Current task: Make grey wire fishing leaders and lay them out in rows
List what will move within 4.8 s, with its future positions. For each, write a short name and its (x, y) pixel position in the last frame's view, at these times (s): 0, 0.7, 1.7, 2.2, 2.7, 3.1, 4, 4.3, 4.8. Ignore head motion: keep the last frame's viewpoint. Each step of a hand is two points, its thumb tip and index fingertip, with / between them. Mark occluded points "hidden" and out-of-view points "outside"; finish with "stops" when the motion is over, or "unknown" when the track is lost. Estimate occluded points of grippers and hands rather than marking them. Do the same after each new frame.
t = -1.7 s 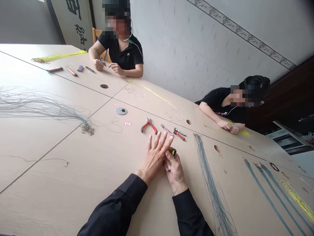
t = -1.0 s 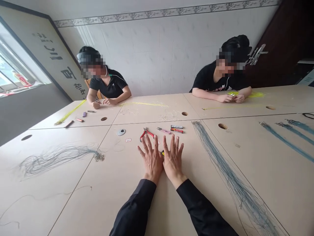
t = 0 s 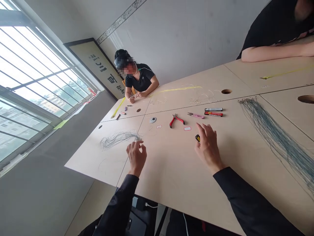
yellow lighter: (198, 138) (199, 141) (209, 142) (208, 144) (207, 139) (207, 138) (207, 137) (204, 134) (193, 139)
grey wire leader: (108, 165) (108, 165) hidden hidden (139, 152) (148, 149) (143, 149) stops
left hand: (142, 145)/(144, 143) (135, 159)/(135, 162) (134, 160)/(133, 162) (141, 153)/(139, 154) (186, 135)/(189, 135) (193, 137)/(197, 138) (190, 131)/(190, 134) (191, 133)/(191, 135) (184, 131)/(185, 131)
right hand: (200, 141)/(196, 124) (193, 136)/(194, 127) (207, 126)/(209, 136) (204, 126)/(208, 137) (204, 125)/(205, 132) (200, 126)/(198, 133) (204, 123)/(205, 131) (195, 130)/(193, 131) (197, 140)/(185, 124)

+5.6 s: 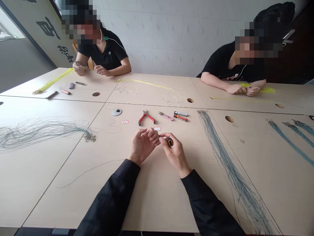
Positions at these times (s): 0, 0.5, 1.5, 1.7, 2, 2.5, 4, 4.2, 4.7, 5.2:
yellow lighter: (169, 142) (167, 144) (171, 141) (170, 141) (170, 141) (175, 139) (170, 135) (169, 136) (168, 141) (170, 140)
left hand: (148, 128)/(148, 137) (151, 129)/(154, 134) (145, 123)/(149, 133) (143, 123)/(146, 134) (152, 126)/(150, 138) (162, 133)/(162, 132) (164, 135)/(163, 136) (164, 134)/(163, 136) (167, 137)/(167, 140) (166, 137)/(164, 139)
right hand: (161, 139)/(160, 138) (160, 141)/(158, 141) (163, 138)/(163, 143) (162, 137)/(161, 139) (162, 137)/(159, 137) (165, 135)/(164, 139) (167, 134)/(167, 132) (168, 133)/(164, 138) (169, 135)/(171, 146) (173, 131)/(169, 144)

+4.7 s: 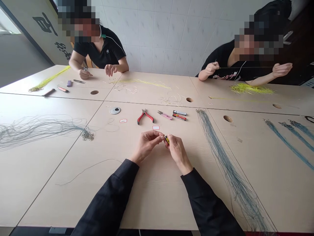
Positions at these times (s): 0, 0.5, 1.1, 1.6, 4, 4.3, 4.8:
yellow lighter: (167, 140) (169, 139) (167, 140) (168, 139) hidden (245, 100) (208, 99)

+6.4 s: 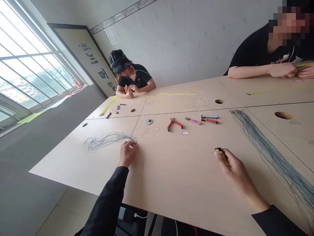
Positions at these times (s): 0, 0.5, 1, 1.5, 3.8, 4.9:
yellow lighter: (221, 153) (221, 153) (222, 153) (221, 153) (222, 150) (212, 138)
grey wire leader: hidden (109, 139) (109, 138) (109, 138) hidden (146, 146)
left hand: (136, 145)/(136, 145) (134, 141)/(133, 143) (133, 140)/(132, 141) (134, 135)/(133, 136) unknown
right hand: (214, 153)/(217, 159) (215, 152)/(216, 158) (215, 152)/(218, 159) (215, 151)/(217, 158) (215, 148)/(218, 155) (203, 135)/(205, 141)

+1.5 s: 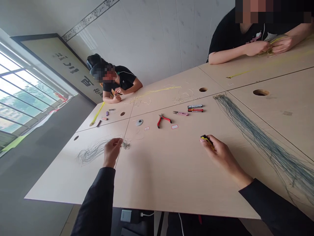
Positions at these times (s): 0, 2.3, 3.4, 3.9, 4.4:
yellow lighter: (207, 141) (207, 138) (197, 128) stops
grey wire leader: (98, 148) hidden (137, 148) stops
right hand: (201, 140)/(205, 146) (201, 137)/(205, 143) (189, 127)/(192, 132) (192, 128)/(195, 134) (192, 129)/(198, 135)

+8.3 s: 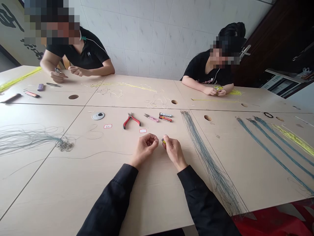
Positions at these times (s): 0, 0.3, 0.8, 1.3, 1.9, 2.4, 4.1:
yellow lighter: (164, 143) (163, 142) (163, 143) (163, 142) (166, 140) (216, 163) hidden
grey wire leader: (83, 157) (84, 157) (83, 158) (82, 158) (82, 153) (98, 154) hidden
left hand: (158, 141)/(157, 143) (160, 141)/(159, 143) (161, 141)/(159, 143) (159, 139)/(158, 140) (159, 138)/(158, 139) (148, 133)/(148, 135) (157, 143)/(157, 144)
right hand: (164, 135)/(167, 149) (163, 136)/(167, 149) (163, 136)/(167, 149) (158, 140)/(156, 141) (159, 142)/(161, 144) (211, 168)/(213, 175) unknown

